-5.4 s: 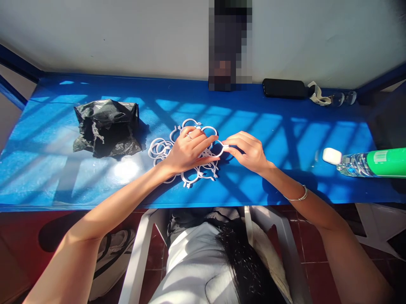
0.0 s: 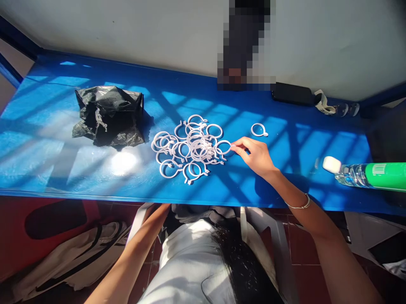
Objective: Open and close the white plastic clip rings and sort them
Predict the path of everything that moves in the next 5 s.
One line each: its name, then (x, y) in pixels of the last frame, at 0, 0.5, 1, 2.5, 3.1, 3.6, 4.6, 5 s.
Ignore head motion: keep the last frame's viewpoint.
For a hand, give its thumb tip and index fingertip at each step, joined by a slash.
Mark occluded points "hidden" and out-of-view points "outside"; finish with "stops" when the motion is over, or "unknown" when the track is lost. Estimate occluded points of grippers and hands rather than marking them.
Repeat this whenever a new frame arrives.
white plastic clip ring: (223, 147) (223, 145) (222, 146) (228, 144) (230, 137) (233, 139) (238, 145) (234, 154)
right hand: (231, 145)/(231, 149) (229, 147)/(231, 149) (227, 150)/(229, 149) (238, 143)/(235, 149) (238, 141)/(239, 137) (234, 143)/(234, 136) (236, 144)/(230, 140) (235, 152)/(227, 152)

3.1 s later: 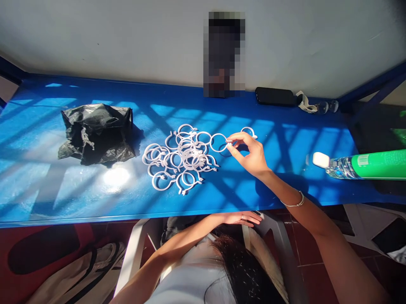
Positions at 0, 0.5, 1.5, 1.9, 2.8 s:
white plastic clip ring: (219, 143) (222, 145) (227, 150) (224, 159) hidden
left hand: (249, 225)/(264, 224) (248, 222)/(266, 225) (255, 258)/(267, 252) (234, 171)/(241, 139) (209, 138)/(211, 135)
right hand: (227, 146)/(228, 142) (223, 148)/(223, 142) (225, 149)/(219, 146) (224, 157)/(217, 158) (248, 129)/(246, 133)

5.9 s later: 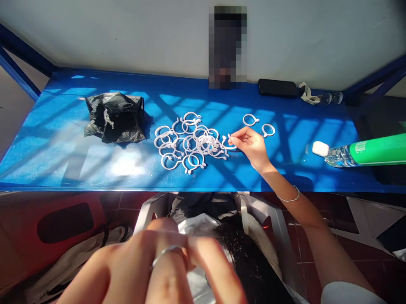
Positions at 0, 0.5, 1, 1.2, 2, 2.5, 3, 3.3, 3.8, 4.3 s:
white plastic clip ring: (229, 143) (223, 141) (223, 150) (219, 153) (219, 153) (216, 159) (266, 131) (253, 126) stops
right hand: (230, 137)/(233, 138) (227, 144)/(226, 130) (229, 146)/(232, 145) (227, 150)/(229, 153) (229, 152)/(227, 151) (228, 157)/(225, 158) (271, 131)/(276, 130) (263, 145)/(262, 140) (154, 223)/(157, 217) (122, 214)/(133, 194)

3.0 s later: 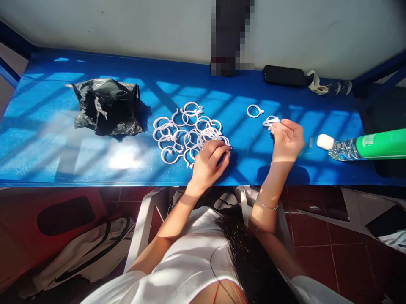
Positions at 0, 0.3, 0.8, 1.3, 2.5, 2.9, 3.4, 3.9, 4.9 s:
white plastic clip ring: (271, 123) (257, 118) stops
white plastic clip ring: hidden hidden hidden hidden (210, 134) (215, 133) (222, 132) (223, 130) (215, 140)
left hand: (228, 152)/(231, 150) (223, 150)/(227, 146) (220, 148)/(230, 139) (241, 139)/(244, 131) (214, 142)/(221, 121) (216, 140)/(217, 120) (207, 124)/(202, 128) (198, 116)/(195, 114) (216, 148)/(218, 131)
right hand: (277, 124)/(282, 123) (270, 139)/(269, 133) (156, 218)/(158, 212) (123, 211)/(133, 190) (217, 139)/(215, 134) (223, 136)/(219, 139) (229, 131)/(227, 135) (232, 130)/(229, 133) (225, 138)/(222, 140)

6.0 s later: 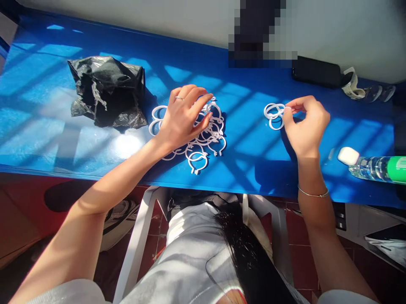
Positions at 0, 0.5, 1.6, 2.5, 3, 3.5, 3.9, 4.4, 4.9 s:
white plastic clip ring: (278, 111) hidden hidden (275, 140) stops
white plastic clip ring: hidden hidden hidden hidden hidden hidden (219, 131) (230, 126) (224, 141)
left hand: (210, 113)/(216, 100) (201, 109)/(205, 89) (183, 100)/(170, 106) (221, 136)/(231, 127) (219, 133)/(224, 129) (220, 133)/(221, 128) (218, 135)/(222, 130) (212, 136)/(221, 126) (225, 151)/(228, 132)
right hand: (285, 106)/(285, 109) (269, 115)/(267, 111) (263, 116)/(265, 104) (253, 192)/(223, 194) unknown

